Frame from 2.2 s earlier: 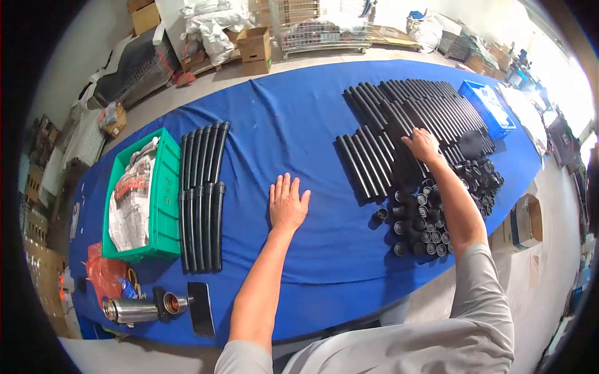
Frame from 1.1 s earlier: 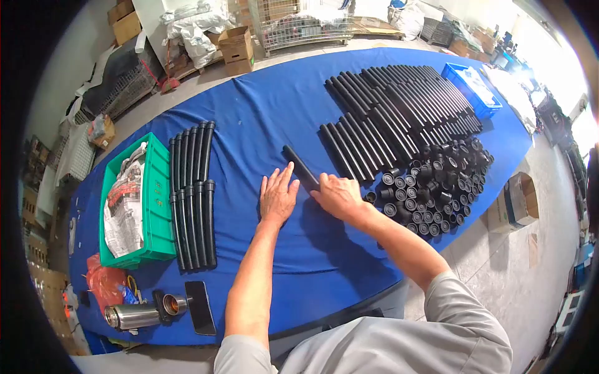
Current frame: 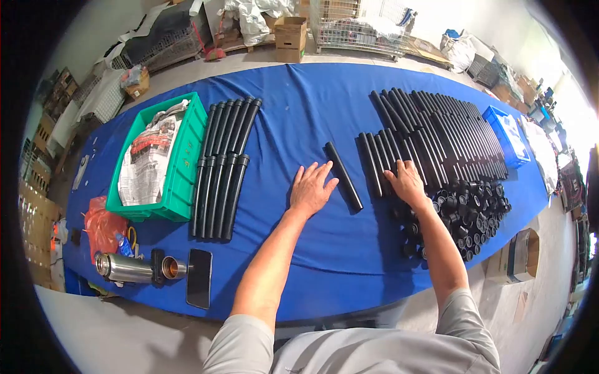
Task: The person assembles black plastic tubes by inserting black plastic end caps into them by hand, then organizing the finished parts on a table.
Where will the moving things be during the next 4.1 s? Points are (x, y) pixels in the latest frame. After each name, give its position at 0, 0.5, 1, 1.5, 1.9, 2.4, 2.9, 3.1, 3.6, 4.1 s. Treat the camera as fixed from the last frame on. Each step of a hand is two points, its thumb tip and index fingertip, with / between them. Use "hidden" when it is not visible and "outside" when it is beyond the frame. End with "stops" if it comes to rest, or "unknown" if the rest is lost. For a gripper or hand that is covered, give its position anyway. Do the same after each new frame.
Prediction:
black plastic tube: (344, 176) (344, 176) (327, 179) (322, 180) (322, 180) (322, 180) (322, 180) (322, 180) (322, 180) (317, 182)
bunch of five black plastic tubes: (384, 163) (375, 163) (350, 168) (344, 168) stops
black plastic tube: hidden hidden hidden (398, 119) (397, 118) (389, 120) (385, 150) (389, 154) (396, 158) (396, 158)
left hand: (338, 181)/(329, 162) (346, 190)/(330, 161) (341, 181)/(323, 156) (340, 179)/(319, 160) (339, 178)/(320, 160) (339, 179)/(320, 160) (339, 179)/(320, 160) (339, 179)/(320, 160) (332, 176)/(318, 159) (319, 176)/(315, 158)
right hand: (387, 171)/(399, 167) (383, 179)/(390, 161) (359, 186)/(365, 168) (402, 134)/(411, 127) (406, 129)/(408, 131) (395, 136)/(405, 133) (388, 175)/(396, 175) (396, 180)/(398, 179) (378, 174)/(385, 179) (331, 233)/(345, 238)

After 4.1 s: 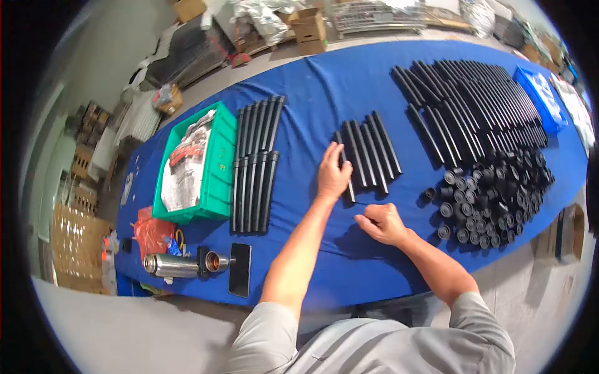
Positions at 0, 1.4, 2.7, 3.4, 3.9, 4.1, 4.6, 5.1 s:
black plastic tube: (345, 168) (337, 195) (351, 237) (351, 246) (345, 251) (348, 249) (350, 248) (345, 238)
black plastic end cap: hidden (395, 180) (348, 187) stops
left hand: (347, 162)/(340, 144) (397, 187)/(389, 173) (342, 234)/(331, 228) (343, 253)/(336, 244) (342, 261)/(333, 250) (343, 259)/(333, 250) (345, 258)/(338, 248) (339, 259)/(335, 247)
right hand: (358, 218)/(374, 223) (359, 229)/(360, 224) (358, 252)/(343, 222) (366, 259)/(348, 245) (362, 261)/(341, 249) (364, 260)/(345, 246) (362, 262)/(344, 249) (363, 262)/(345, 239)

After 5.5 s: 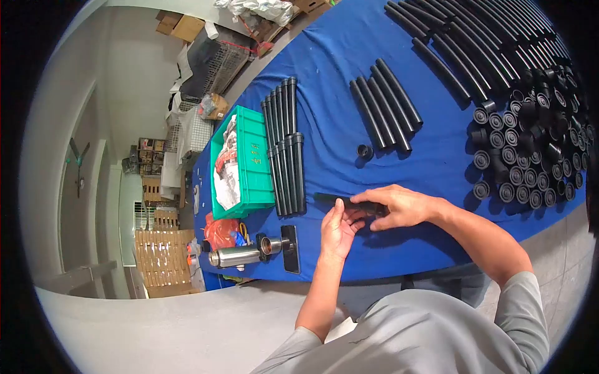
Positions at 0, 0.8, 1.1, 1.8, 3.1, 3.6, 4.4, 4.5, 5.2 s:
black plastic tube: (348, 203) (362, 213) (363, 217) (345, 197) (344, 215) (339, 218) (335, 209) (320, 204) (328, 182)
black plastic end cap: (365, 151) (365, 151) (365, 151) (365, 151) (378, 188) hidden hidden hidden (390, 170)
left hand: (338, 201)/(353, 201) (356, 230)/(352, 214) (361, 233)/(353, 211) (349, 189)/(358, 186) (337, 200)/(364, 194) (316, 210)/(342, 213) (335, 209)/(340, 203) (329, 200)/(331, 193) (341, 178)/(336, 171)
right hand: (375, 231)/(353, 195) (377, 223)/(356, 207) (377, 227)/(357, 213) (380, 202)/(376, 187) (380, 195)/(368, 176) (395, 184)/(384, 167) (383, 201)/(361, 186) (387, 187)/(372, 167) (380, 179)/(380, 165)

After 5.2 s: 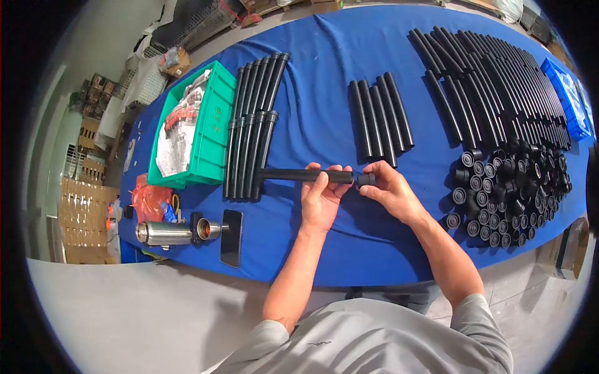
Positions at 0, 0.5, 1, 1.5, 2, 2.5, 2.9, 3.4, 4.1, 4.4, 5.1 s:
black plastic tube: (307, 175) (310, 176) (308, 177) (313, 177) (322, 178) (321, 180) (325, 179) (327, 181) (324, 182) stops
black plastic end cap: (366, 180) (365, 180) (362, 180) (369, 186) (376, 184) (374, 187) (371, 192) (371, 193) (371, 196) (372, 197) (367, 198)
left hand: (323, 175)/(318, 165) (334, 176)/(325, 167) (333, 176)/(325, 168) (325, 178)/(332, 167) (312, 178)/(314, 168) (315, 180)/(315, 171) (317, 178)/(319, 167) stops
right hand: (364, 187)/(364, 173) (360, 191)/(361, 173) (356, 190)/(358, 172) (354, 194)/(357, 179) (361, 191)/(365, 173) (358, 195)/(361, 185) (358, 200)/(362, 181) (358, 200)/(363, 186) (358, 200)/(360, 186) (359, 207)/(359, 199) (356, 204)/(358, 189)

